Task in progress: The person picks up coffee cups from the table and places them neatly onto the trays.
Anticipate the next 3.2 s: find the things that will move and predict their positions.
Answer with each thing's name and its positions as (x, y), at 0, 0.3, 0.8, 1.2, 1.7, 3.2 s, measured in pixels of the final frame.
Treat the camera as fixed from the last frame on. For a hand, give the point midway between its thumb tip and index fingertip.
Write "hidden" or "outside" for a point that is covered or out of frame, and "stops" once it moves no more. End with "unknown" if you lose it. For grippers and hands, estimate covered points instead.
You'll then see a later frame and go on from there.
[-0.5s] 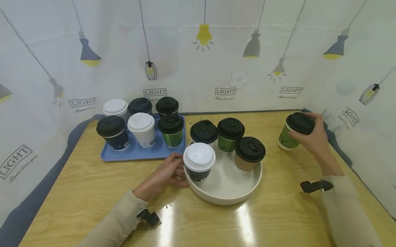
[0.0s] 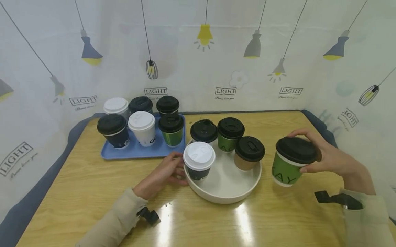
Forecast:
green coffee cup with black lid: (292, 161) (267, 167) (236, 169) (230, 175) (232, 173) (234, 164)
right hand: (289, 149) (267, 158) (234, 167) (232, 173) (242, 175) unknown

